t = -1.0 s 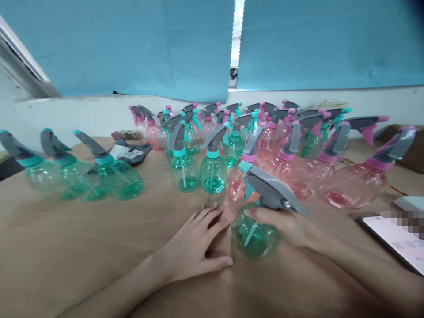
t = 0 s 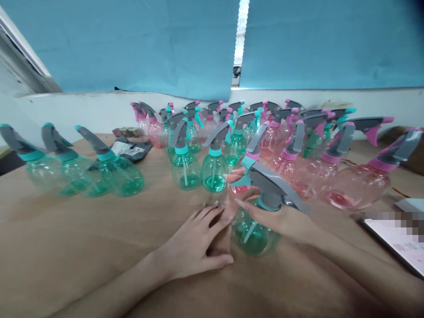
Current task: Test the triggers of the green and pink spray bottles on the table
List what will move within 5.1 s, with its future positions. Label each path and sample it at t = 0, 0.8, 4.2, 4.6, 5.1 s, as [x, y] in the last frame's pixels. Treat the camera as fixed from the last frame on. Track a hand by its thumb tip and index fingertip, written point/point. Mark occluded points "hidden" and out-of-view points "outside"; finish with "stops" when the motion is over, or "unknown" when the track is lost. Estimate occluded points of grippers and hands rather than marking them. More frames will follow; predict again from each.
green spray bottle: [259, 217] hidden hidden [232, 253] [129, 254]
left hand: [232, 265]/[234, 217] [233, 265]/[234, 218] [240, 268]/[235, 215] [232, 288]/[229, 221] [174, 252]/[168, 221]

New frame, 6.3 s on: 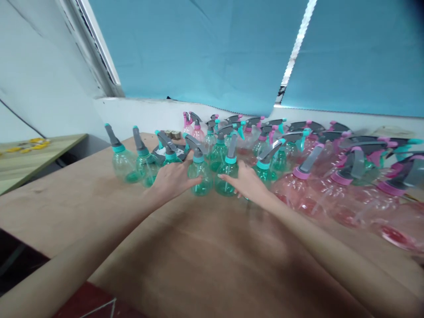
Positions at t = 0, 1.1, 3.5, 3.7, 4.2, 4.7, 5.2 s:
green spray bottle: [229, 171] [283, 234] [335, 242] stops
left hand: [201, 176]/[193, 168] [284, 273]/[267, 227] [289, 272]/[281, 222] [288, 271]/[283, 222] [284, 265]/[282, 222] stops
right hand: [220, 174]/[230, 166] [310, 267]/[283, 232] [324, 224]/[314, 218] [320, 223]/[300, 194] [316, 220]/[298, 193] [318, 221]/[298, 186] [320, 221]/[296, 191]

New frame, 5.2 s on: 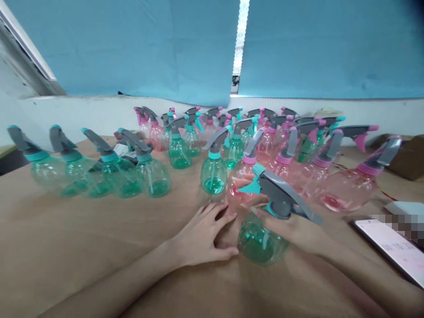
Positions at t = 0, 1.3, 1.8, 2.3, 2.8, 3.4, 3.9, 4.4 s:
right hand: [255, 208]/[236, 181] [254, 210]/[238, 202] [252, 207]/[237, 200] [253, 207]/[243, 208] [254, 207]/[240, 200] [253, 206]/[238, 185] [260, 209]/[267, 216] unknown

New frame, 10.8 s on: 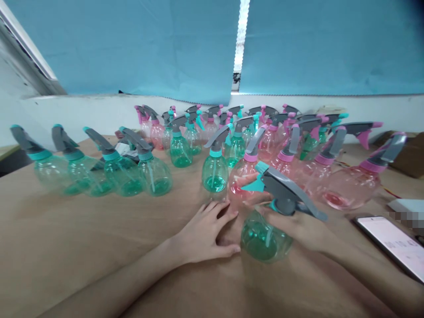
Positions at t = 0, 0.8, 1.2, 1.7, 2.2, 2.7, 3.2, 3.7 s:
green spray bottle: [271, 223] [269, 224] [237, 220] [182, 188] [182, 175] stops
green spray bottle: [215, 166] [215, 166] [215, 166] [215, 166] [215, 166] [215, 167] [216, 178] [245, 235]
left hand: [240, 254]/[239, 211] [244, 259]/[240, 212] [241, 253]/[230, 200] [188, 199]/[177, 178] [186, 183]/[175, 170] [187, 183]/[175, 161] [186, 222]/[191, 202] [252, 285]/[246, 220]
right hand: [258, 206]/[253, 212] [256, 202]/[248, 205] [216, 197]/[215, 187] [188, 187]/[197, 173] [213, 171]/[222, 155] [204, 171]/[220, 158] [213, 183]/[219, 169] [270, 260]/[243, 226]

